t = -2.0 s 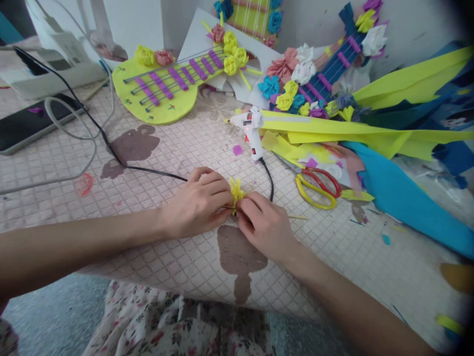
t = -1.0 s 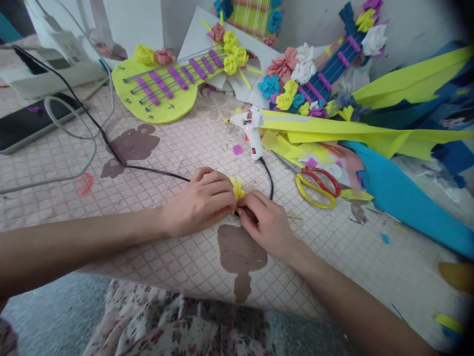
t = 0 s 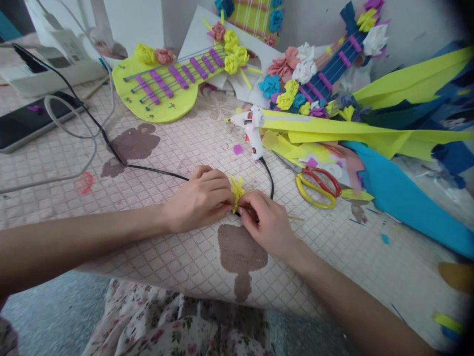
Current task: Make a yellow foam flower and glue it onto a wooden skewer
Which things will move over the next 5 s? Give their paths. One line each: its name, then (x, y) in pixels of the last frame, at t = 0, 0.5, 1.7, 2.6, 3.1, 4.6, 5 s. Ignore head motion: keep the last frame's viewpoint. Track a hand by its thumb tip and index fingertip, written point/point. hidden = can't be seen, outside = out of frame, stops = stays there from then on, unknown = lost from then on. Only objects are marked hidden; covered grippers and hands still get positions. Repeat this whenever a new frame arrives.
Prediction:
yellow foam flower: (237, 192) (237, 193) (238, 196) (237, 198) stops

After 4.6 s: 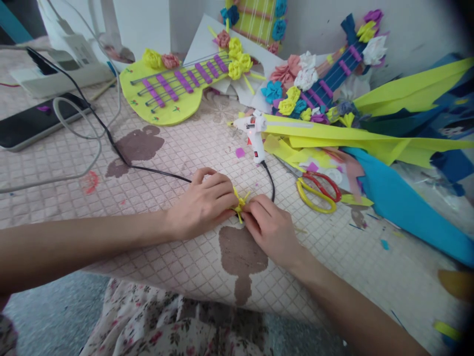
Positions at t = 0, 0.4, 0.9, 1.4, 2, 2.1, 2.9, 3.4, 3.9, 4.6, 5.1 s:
yellow foam flower: (241, 204) (239, 205) (240, 205) (240, 206) (240, 205) (240, 205) (237, 207) (239, 204) (236, 195) (225, 187) (228, 185)
white hot glue gun: (253, 131) (253, 131) (253, 131) (253, 131) (253, 131) (253, 131) (253, 131) (253, 131) (253, 131) (253, 128) (295, 196)
wooden skewer: (296, 228) (296, 226) hidden hidden hidden hidden (255, 213) (257, 215) (285, 179) (283, 177) (281, 175)
left hand: (235, 206)/(232, 208) (236, 204)/(230, 209) (236, 206)/(234, 207) (236, 205)/(232, 207) (235, 205)/(232, 205) (236, 205)/(232, 205) (234, 206)/(229, 208) (234, 205)/(231, 207) (229, 195)/(229, 198) (213, 183)/(218, 191) (217, 186)/(219, 195)
right hand: (246, 213)/(244, 216) (245, 213)/(243, 214) (247, 212)/(244, 214) (245, 211)/(243, 214) (246, 211)/(244, 215) (245, 211)/(244, 216) (251, 214)/(247, 213) (271, 217)/(275, 225) (296, 188)/(297, 188) (249, 145)/(253, 147) (284, 216)/(280, 208)

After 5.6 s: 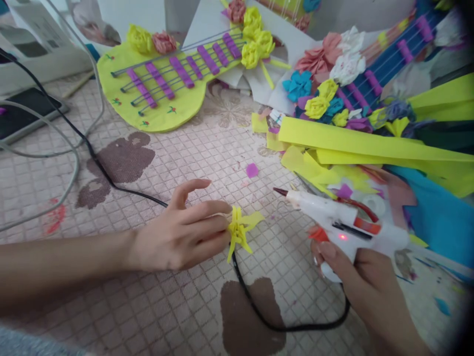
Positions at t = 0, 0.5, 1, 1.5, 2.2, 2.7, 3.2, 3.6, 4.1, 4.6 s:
white hot glue gun: (342, 226) (332, 229) (325, 198) (354, 263) (313, 270) (309, 269) (309, 268) (314, 268) (320, 266) (326, 234)
left hand: (225, 235)/(227, 241) (224, 236)/(229, 240) (223, 238)/(226, 244) (224, 236)/(227, 240) (226, 242)/(226, 246) (228, 240)/(229, 246) (227, 234)/(231, 243) (231, 239)/(232, 241) stops
right hand: (317, 250)/(315, 257) (326, 247)/(305, 254) (315, 214)/(299, 197) (325, 279)/(309, 279) (304, 293)/(294, 272) (302, 290)/(295, 276) (302, 291)/(295, 271) (306, 289)/(300, 271) (306, 285)/(302, 284) (304, 246)/(295, 234)

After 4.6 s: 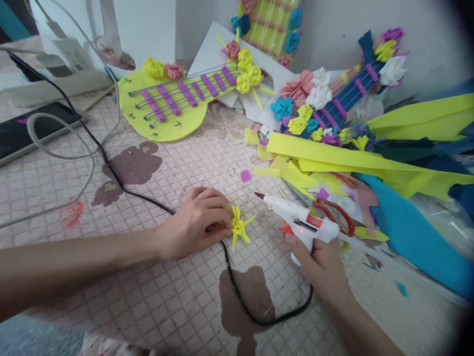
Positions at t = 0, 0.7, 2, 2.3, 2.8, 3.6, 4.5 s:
white hot glue gun: (302, 222) (272, 180) stops
right hand: (288, 235)/(282, 228) (271, 205)/(278, 185) (245, 233)/(251, 220) (244, 233)/(250, 221) (245, 233)/(249, 221) (246, 233)/(249, 219) (257, 245)/(252, 244)

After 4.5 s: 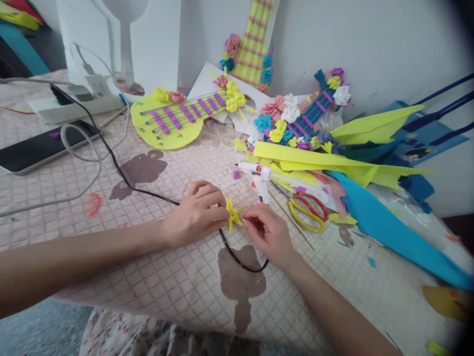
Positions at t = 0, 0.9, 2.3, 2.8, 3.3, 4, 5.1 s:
yellow foam flower: (233, 215) (236, 215) (232, 212) (227, 203) (237, 199) (233, 204) (233, 209)
white hot glue gun: (258, 176) (258, 176) (258, 176) (258, 176) (258, 176) (257, 176) (235, 155)
left hand: (227, 218)/(227, 218) (226, 209)/(231, 210) (231, 222)/(231, 212) (225, 214)/(225, 204) (236, 208)/(235, 200) (232, 214)/(231, 204) (232, 219)/(232, 211)
right hand: (247, 222)/(243, 221) (244, 222)/(243, 218) (241, 222)/(240, 217) (259, 210)/(247, 213) (265, 208)/(266, 220) (257, 196)/(260, 194) (262, 187)/(258, 186)

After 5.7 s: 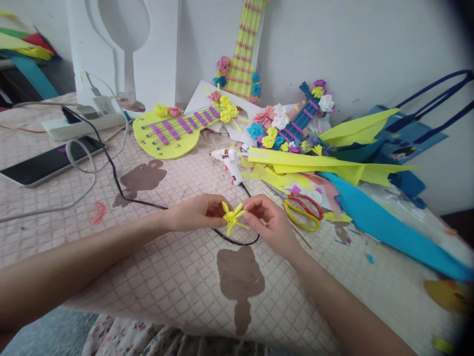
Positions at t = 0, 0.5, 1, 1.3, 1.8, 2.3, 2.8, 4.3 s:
wooden skewer: (296, 229) (288, 218) (274, 187) (261, 192) (255, 202) (248, 204) (246, 206) (244, 210)
left hand: (231, 224)/(231, 218) (229, 217)/(227, 210) (229, 220)/(229, 213) (231, 227)/(231, 221) (229, 223)/(230, 215) (228, 210)/(228, 205) (223, 213)/(224, 200) (221, 196)/(224, 196)
right hand: (246, 215)/(247, 212) (283, 201)/(284, 201) (278, 200)/(278, 199) (253, 210)/(251, 204) (248, 218)/(249, 220) (246, 222)/(248, 224) (246, 222)/(249, 225) (254, 217)/(251, 219)

